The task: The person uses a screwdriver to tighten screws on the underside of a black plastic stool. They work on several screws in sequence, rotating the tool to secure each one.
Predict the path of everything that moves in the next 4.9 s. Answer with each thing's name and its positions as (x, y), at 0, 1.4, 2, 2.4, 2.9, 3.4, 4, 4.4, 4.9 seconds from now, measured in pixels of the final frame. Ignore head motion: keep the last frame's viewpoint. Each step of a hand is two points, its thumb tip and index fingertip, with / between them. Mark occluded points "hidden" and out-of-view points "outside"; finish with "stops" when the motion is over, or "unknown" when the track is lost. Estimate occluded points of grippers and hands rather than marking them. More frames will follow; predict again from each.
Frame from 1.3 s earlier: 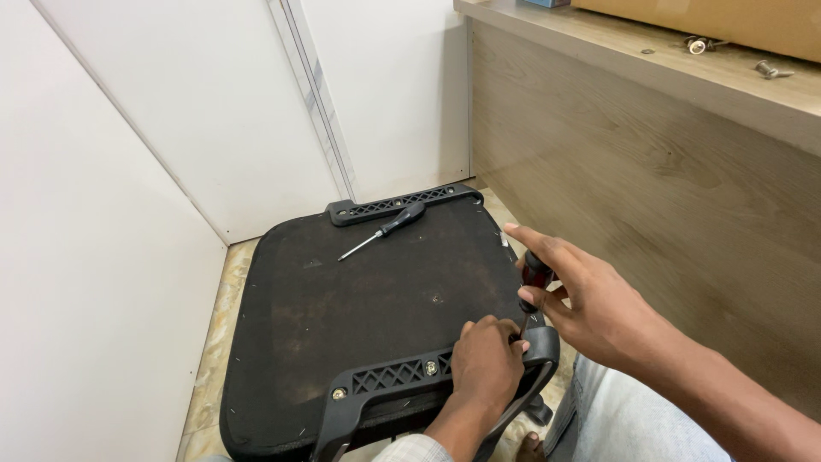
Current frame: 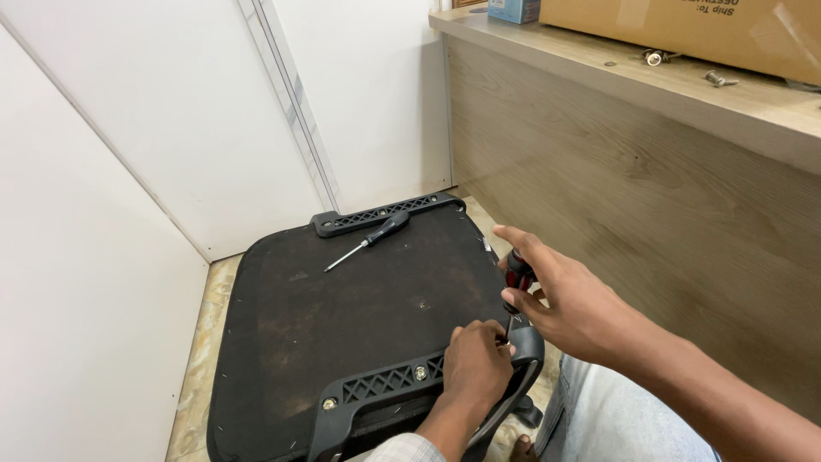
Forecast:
right hand: (500, 296)/(497, 233) (496, 298)/(473, 233) (499, 290)/(487, 226) (506, 291)/(478, 221) (507, 294)/(480, 238) (500, 293)/(484, 227) (498, 292)/(481, 230) (495, 293)/(479, 231) (506, 297)/(496, 242)

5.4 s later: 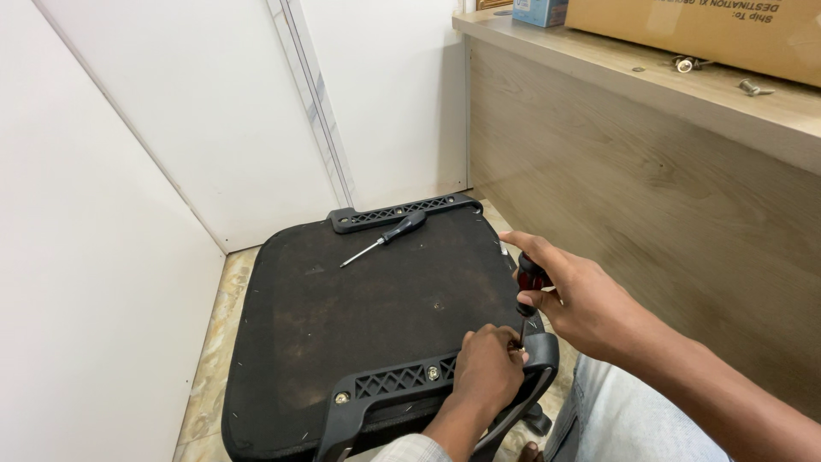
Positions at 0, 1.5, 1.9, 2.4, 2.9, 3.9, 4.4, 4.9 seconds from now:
right hand: (514, 294)/(503, 238) (526, 288)/(518, 214) (525, 292)/(507, 221) (532, 304)/(529, 246) (515, 297)/(517, 237) (511, 288)/(496, 218) (508, 299)/(495, 238) (513, 293)/(508, 236)

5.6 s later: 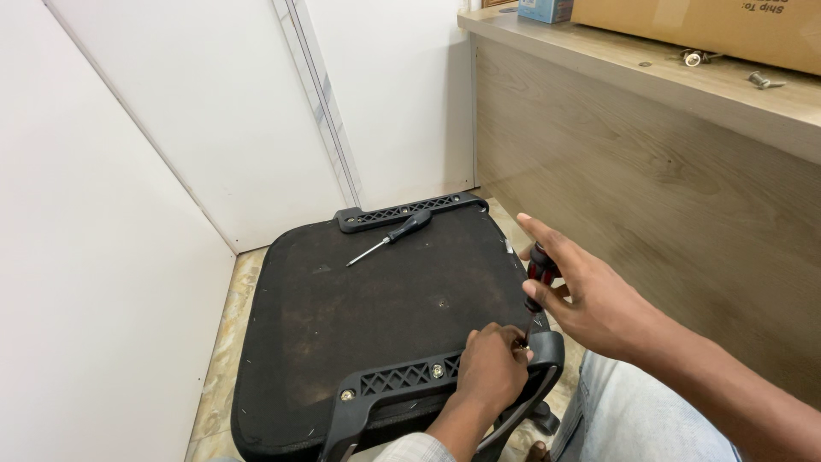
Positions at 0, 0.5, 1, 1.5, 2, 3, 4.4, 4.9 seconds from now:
red and black screwdriver: (539, 282) (534, 288) (538, 285) (527, 283) (525, 287) (521, 289) (537, 284) (532, 289)
left hand: (528, 352)/(522, 344) (526, 355)/(520, 345) (529, 355)/(523, 347) (528, 354)/(523, 350) (527, 355)/(522, 354) (532, 341)/(523, 333) (540, 294)/(522, 263) (536, 300)/(530, 261)
right hand: (513, 282)/(509, 210) (519, 300)/(514, 241) (523, 295)/(523, 252) (511, 291)/(505, 235) (507, 303)/(501, 240) (509, 295)/(480, 235) (524, 283)/(499, 226) (533, 290)/(498, 239)

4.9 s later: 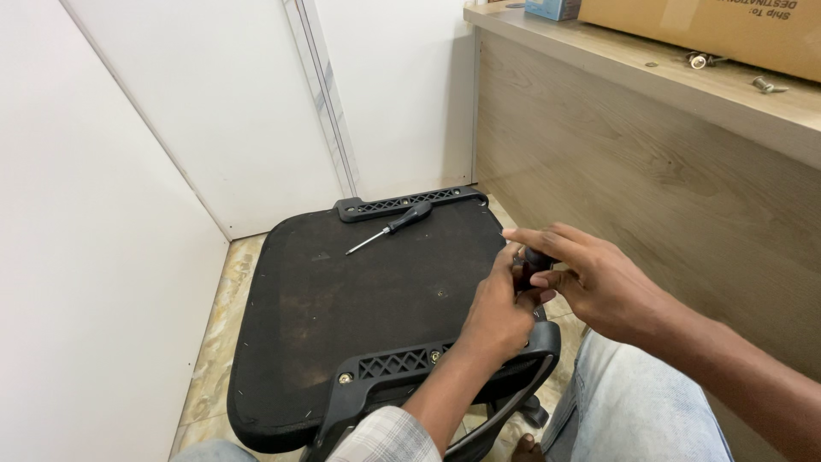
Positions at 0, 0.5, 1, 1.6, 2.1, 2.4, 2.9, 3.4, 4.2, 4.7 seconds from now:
red and black screwdriver: (531, 278) (523, 279) (521, 278) (517, 281) (518, 278) (517, 280) (502, 285) (504, 287) (523, 281) (520, 282)
left hand: (535, 290)/(530, 253) (539, 287)/(519, 251) (525, 290)/(518, 256) (526, 291)/(519, 279) (522, 292)/(525, 280) (526, 293)/(521, 282) (519, 300)/(517, 282) (512, 303)/(512, 296) (522, 302)/(523, 285) (522, 296)/(521, 280)
right hand: (533, 279)/(500, 229) (520, 284)/(502, 237) (520, 285)/(490, 226) (513, 286)/(487, 239) (518, 281)/(486, 228) (509, 283)/(489, 230) (512, 292)/(476, 242) (494, 296)/(473, 247) (517, 292)/(502, 239) (517, 293)/(488, 234)

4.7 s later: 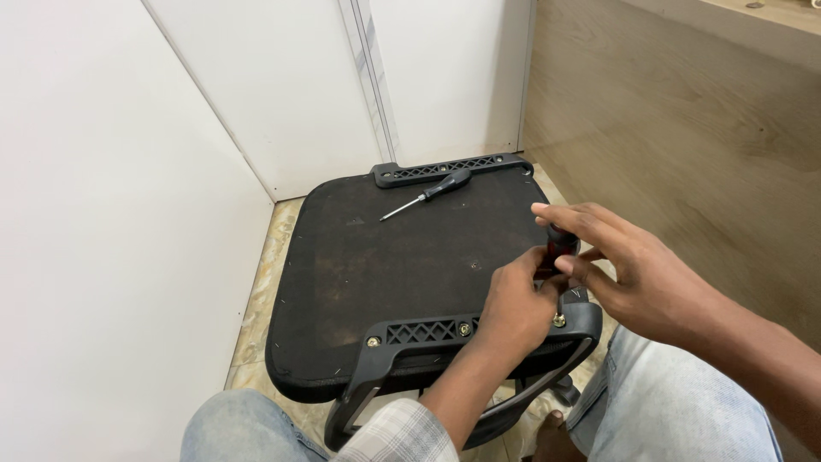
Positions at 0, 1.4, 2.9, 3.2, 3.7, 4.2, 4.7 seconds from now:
red and black screwdriver: (561, 257) (566, 256) (580, 254) (600, 246) (573, 258) (570, 257) (565, 254)
left hand: (561, 272)/(562, 255) (569, 274)/(561, 260) (556, 323)/(551, 313) (558, 339)/(555, 302) (552, 352)/(542, 310) (551, 356)/(539, 312) (550, 350)/(544, 326)
right hand: (556, 268)/(528, 204) (555, 269)/(541, 213) (565, 256)/(557, 180) (582, 246)/(591, 162) (558, 265)/(554, 204) (557, 266)/(551, 204) (549, 255)/(538, 184)

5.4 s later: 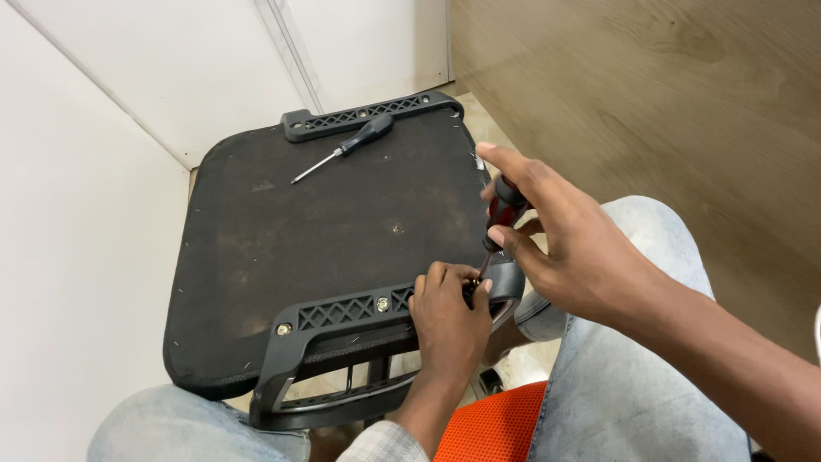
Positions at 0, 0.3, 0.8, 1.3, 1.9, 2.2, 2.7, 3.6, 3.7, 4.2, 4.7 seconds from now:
red and black screwdriver: (502, 219) (502, 219) (497, 215) (494, 212) (495, 217) (492, 214) (484, 212) (492, 210) (492, 209) (505, 210) (503, 195)
left hand: (488, 286)/(477, 281) (487, 285)/(476, 279) (485, 284)/(473, 278) (487, 287)/(478, 281) (486, 290)/(479, 282) (487, 290)/(480, 282) (489, 289)/(481, 274) (481, 304)/(474, 277) (480, 306)/(474, 280) (476, 307)/(469, 283) (468, 306)/(469, 281)
right hand: (498, 235)/(483, 153) (495, 235)/(481, 156) (490, 231)/(467, 151) (482, 224)/(464, 143) (478, 238)/(472, 164) (479, 220)/(454, 132) (490, 228)/(451, 151) (494, 224)/(478, 139) (488, 218)/(471, 120) (502, 225)/(485, 150) (506, 202)/(498, 126)

